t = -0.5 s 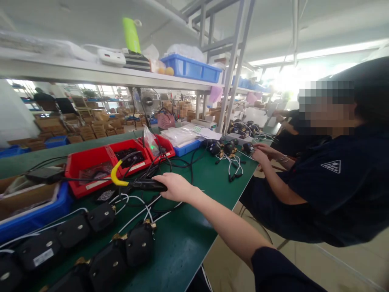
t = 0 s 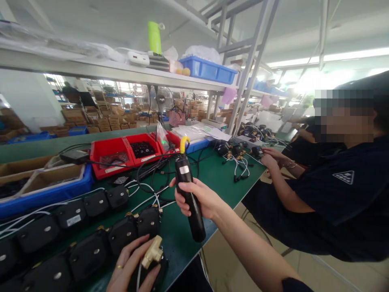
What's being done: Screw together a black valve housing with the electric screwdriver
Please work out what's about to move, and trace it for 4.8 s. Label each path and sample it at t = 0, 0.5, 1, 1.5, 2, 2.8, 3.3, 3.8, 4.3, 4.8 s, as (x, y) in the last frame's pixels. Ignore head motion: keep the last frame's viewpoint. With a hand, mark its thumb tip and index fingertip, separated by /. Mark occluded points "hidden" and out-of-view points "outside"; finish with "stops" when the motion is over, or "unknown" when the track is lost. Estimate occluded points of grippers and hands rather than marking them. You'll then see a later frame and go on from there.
black electric screwdriver with yellow-taped cord: (189, 197) (186, 207) (210, 193) (207, 184) (180, 178) (176, 184) (182, 186) (193, 188) (199, 187) (202, 185)
black valve housing with brass fitting: hidden (152, 269) (151, 274) (142, 290) (152, 282) (151, 283) (151, 279) (146, 287) (147, 285) (146, 290)
right hand: (178, 187)/(171, 186) (192, 179)/(170, 199) (218, 187)/(186, 207) (208, 196)/(155, 232) (178, 177)/(128, 235) (155, 215)/(120, 234) (167, 212)/(133, 246) (197, 224)/(109, 282) (181, 241)/(112, 282) (179, 255)/(113, 291)

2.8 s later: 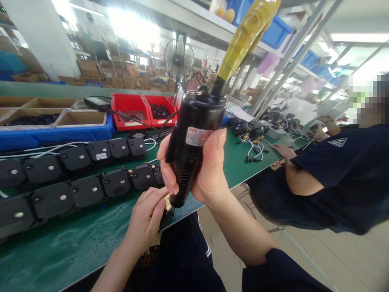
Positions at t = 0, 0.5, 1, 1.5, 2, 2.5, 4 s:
black electric screwdriver with yellow-taped cord: (191, 146) (196, 147) (210, 156) (206, 161) (209, 161) (193, 168) (228, 149)
black valve housing with brass fitting: (165, 211) (165, 209) (162, 212) (162, 211) (162, 214) (164, 224) (166, 210)
left hand: (163, 198)/(175, 188) (163, 198)/(175, 195) (164, 206)/(172, 190) (166, 205)/(173, 190) (168, 204)/(174, 204) (170, 204)/(169, 218) (175, 196)/(174, 194)
right hand: (213, 125)/(156, 156) (218, 134)/(166, 169) (266, 137)/(155, 180) (249, 147)/(157, 182) (254, 152)/(160, 187) unknown

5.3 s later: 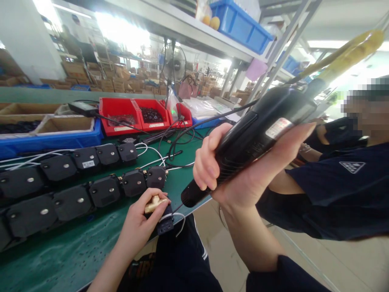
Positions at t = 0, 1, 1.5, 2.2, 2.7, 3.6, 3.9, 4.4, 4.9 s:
black electric screwdriver with yellow-taped cord: (252, 142) (233, 153) (218, 157) (214, 161) (193, 161) (191, 160) (190, 161) (194, 157) (198, 157)
black valve housing with brass fitting: (160, 216) (167, 209) (165, 209) (164, 210) (162, 212) (167, 211) (166, 212) (166, 217) (168, 219)
left hand: (166, 201)/(165, 201) (167, 197)/(171, 197) (168, 198)/(170, 203) (168, 200)/(170, 203) (168, 200)/(171, 205) (171, 212)/(163, 193) (171, 213)/(162, 195) (166, 223)/(164, 199) (167, 225)/(160, 208)
right hand: (334, 112)/(218, 153) (271, 147)/(189, 172) (255, 153)/(177, 175) (251, 164)/(177, 177) (213, 166)/(169, 196) (181, 167)/(190, 160) (178, 167)/(184, 159) (189, 166)/(190, 153) (168, 233)/(166, 207)

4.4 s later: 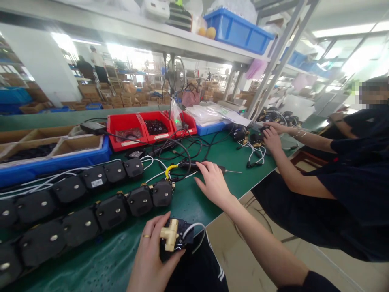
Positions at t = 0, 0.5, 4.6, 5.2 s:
row of black valve housings with white cables: (81, 184) (81, 184) (81, 190) (88, 195)
left hand: (175, 243)/(171, 216) (177, 247)/(168, 227) (21, 217)/(24, 198) (45, 224)/(56, 196)
right hand: (196, 177)/(196, 163) (177, 259)/(174, 228) (120, 177)/(112, 160) (102, 200)/(90, 181)

